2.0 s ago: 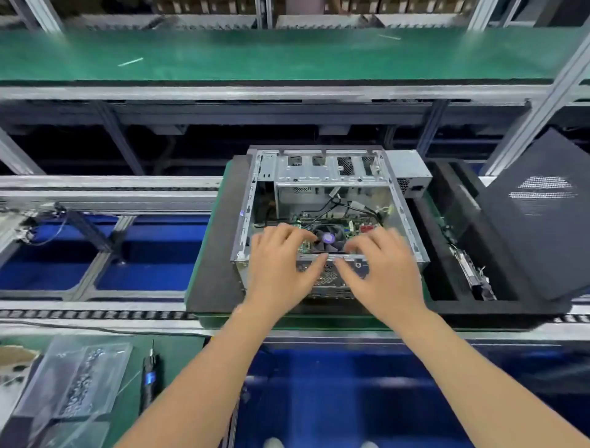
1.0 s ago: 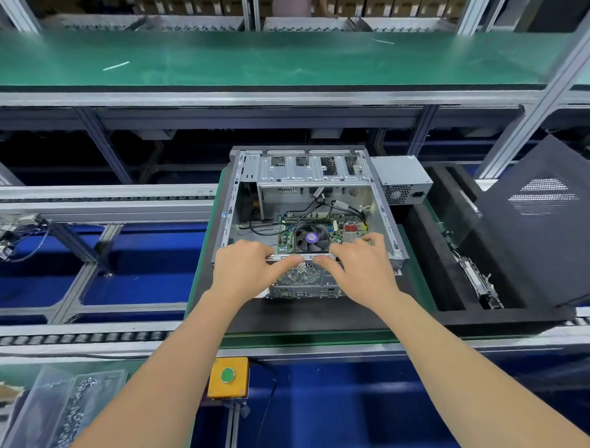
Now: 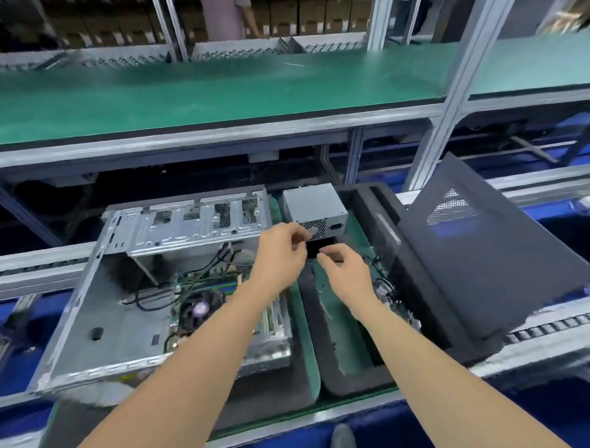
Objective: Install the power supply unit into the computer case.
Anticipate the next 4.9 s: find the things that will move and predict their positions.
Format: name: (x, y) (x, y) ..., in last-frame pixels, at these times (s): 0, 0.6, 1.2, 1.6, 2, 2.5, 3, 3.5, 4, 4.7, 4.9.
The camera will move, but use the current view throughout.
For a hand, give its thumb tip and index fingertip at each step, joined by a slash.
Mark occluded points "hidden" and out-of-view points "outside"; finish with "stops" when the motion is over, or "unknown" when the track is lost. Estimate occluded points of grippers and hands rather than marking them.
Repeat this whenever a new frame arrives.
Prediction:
gray power supply unit: (314, 210) (319, 202) (323, 197) (336, 158) (309, 136) (199, 189) (84, 262) (96, 291) (102, 304) (111, 306) (113, 305)
left hand: (299, 243)/(310, 238) (312, 220)/(296, 212) (315, 197)/(293, 208) (339, 158)/(312, 168) (309, 124)/(272, 130) (187, 181)/(155, 158) (68, 266)/(22, 231) (103, 293)/(50, 268) (113, 299)/(57, 296) (128, 303)/(68, 297) (127, 300)/(67, 297)
right hand: (319, 253)/(320, 252) (318, 213)/(312, 225) (320, 205)/(313, 215) (341, 173)/(315, 192) (342, 181)/(318, 201) (266, 162)/(248, 175) (157, 212)/(153, 220) (70, 258)/(159, 243) (90, 272)/(144, 261) (138, 249)/(160, 276) (142, 258)/(165, 276)

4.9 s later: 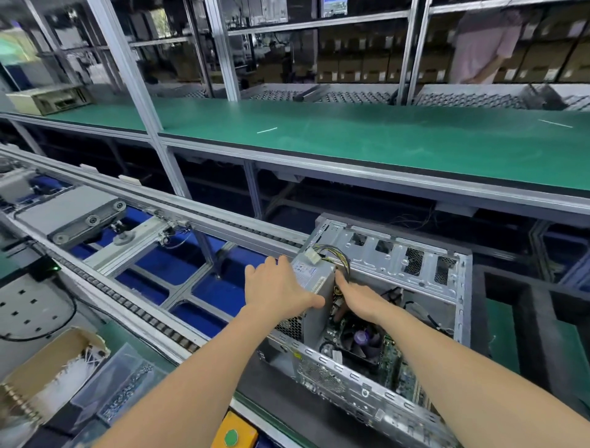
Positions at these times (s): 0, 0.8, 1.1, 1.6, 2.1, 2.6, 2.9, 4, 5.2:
left hand: (323, 301)/(286, 274) (322, 297)/(289, 272) (322, 300)/(290, 274) (323, 299)/(291, 273) (328, 300)/(294, 275) (334, 302)/(301, 276) (335, 302)/(301, 271) (296, 278)/(285, 280) (297, 288)/(286, 286)
right hand: (336, 269)/(338, 290) (343, 307)/(349, 299) (351, 299)/(349, 297) (364, 296)/(359, 292) (365, 290)/(365, 300) (363, 299)/(369, 297) (332, 280)/(341, 291) (328, 272)/(332, 282) (302, 271)/(337, 274)

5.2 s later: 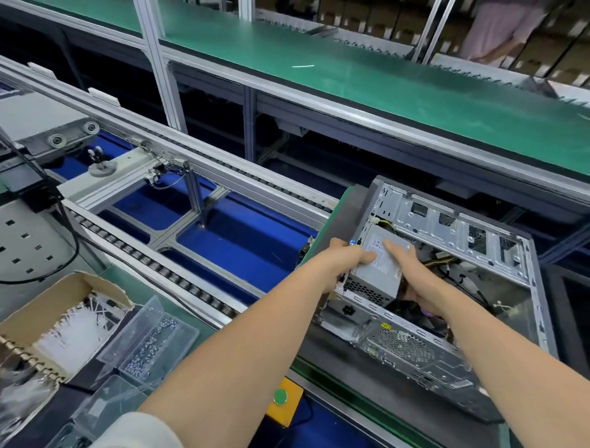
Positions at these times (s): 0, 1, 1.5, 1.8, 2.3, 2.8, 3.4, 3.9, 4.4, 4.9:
left hand: (373, 255)/(346, 251) (365, 252)/(352, 252) (366, 249)/(347, 244) (366, 246)/(349, 243) (371, 249)/(344, 239) (370, 248)/(344, 236) (373, 246)/(342, 237) (373, 246)/(339, 236) (372, 244)/(342, 239) (365, 234)/(350, 247)
right hand: (382, 238)/(397, 244) (388, 247)/(390, 258) (392, 243)/(394, 256) (393, 241)/(399, 247) (436, 189)/(431, 215) (415, 197)/(434, 218) (384, 247)/(394, 253) (390, 240)/(390, 248) (417, 207)/(423, 225) (400, 217)/(414, 234)

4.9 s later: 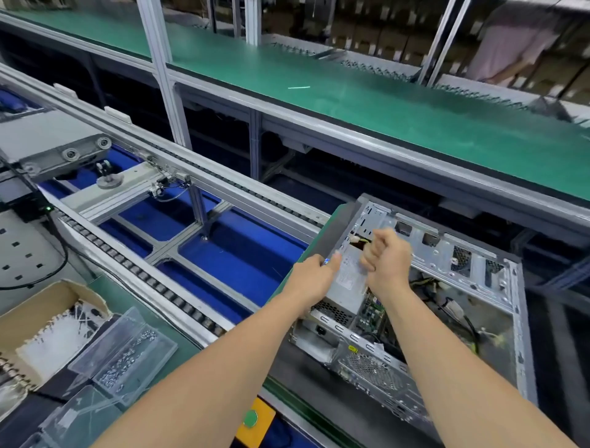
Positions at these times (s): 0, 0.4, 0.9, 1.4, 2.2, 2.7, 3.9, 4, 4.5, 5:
gray power supply unit: (344, 285) (343, 284) (343, 285) (341, 295) (342, 293) (336, 293) stops
left hand: (338, 253)/(327, 265) (320, 266)/(319, 269) (322, 263)/(325, 275) (320, 265)/(324, 275) (324, 258)/(326, 268) (321, 260)/(320, 271) (328, 256)/(320, 255) (328, 257)/(319, 257) (333, 255)/(324, 259) (347, 275)/(318, 263)
right hand: (375, 236)/(387, 254) (358, 253)/(357, 262) (354, 250)/(350, 261) (352, 259)/(343, 266) (341, 258)/(344, 271) (346, 256)/(349, 271) (344, 274)/(334, 290) (344, 273)/(339, 293) (344, 271)/(332, 284) (355, 264)/(337, 270)

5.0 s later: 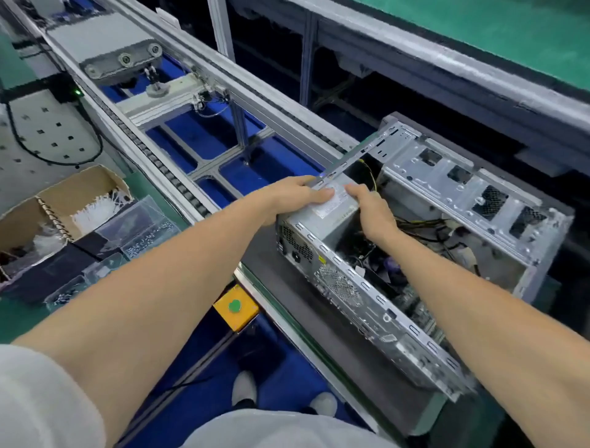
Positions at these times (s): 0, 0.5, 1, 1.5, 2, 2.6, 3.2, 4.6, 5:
gray power supply unit: (327, 212) (330, 214) (332, 212) (333, 209) (337, 208) (335, 211) (335, 213) (340, 205) (337, 207)
left hand: (338, 191)/(318, 180) (342, 185)/(324, 183) (340, 190)/(325, 191) (332, 197)/(324, 195) (337, 188)/(324, 193) (336, 187)/(317, 195) (335, 188)/(315, 190) (346, 175)/(309, 191) (343, 178)/(311, 192)
right hand: (353, 183)/(337, 189) (356, 180)/(341, 188) (345, 181)/(334, 199) (352, 202)/(347, 207) (349, 185)/(340, 199) (349, 190)/(343, 201) (347, 206)/(336, 214) (350, 177)/(337, 185) (346, 182)/(335, 191)

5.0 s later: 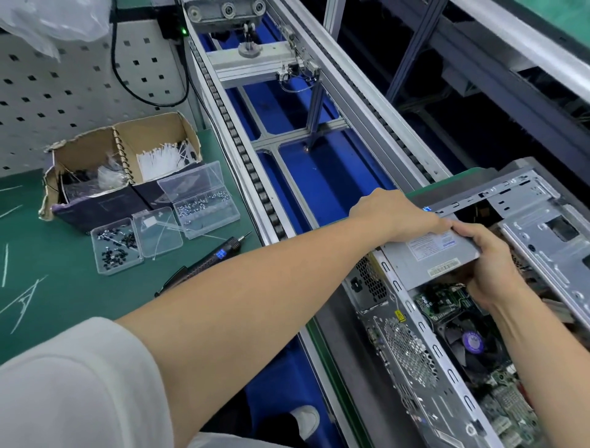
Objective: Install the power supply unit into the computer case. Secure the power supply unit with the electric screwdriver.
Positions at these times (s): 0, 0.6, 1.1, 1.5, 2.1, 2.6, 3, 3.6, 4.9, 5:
gray power supply unit: (430, 251) (428, 253) (416, 255) (416, 257) (413, 256) (412, 256) (418, 262) stops
left hand: (451, 222)/(402, 222) (450, 219)/(402, 229) (438, 225)/(401, 229) (434, 230)/(401, 236) (424, 211)/(421, 215) (449, 217)/(408, 211) (485, 282)/(522, 263) outside outside outside
right hand: (452, 226)/(432, 231) (452, 223)/(426, 232) (439, 240)/(418, 245) (440, 244)/(417, 252) (440, 235)/(424, 248) (461, 245)/(451, 248) (557, 315)/(537, 304) outside outside outside

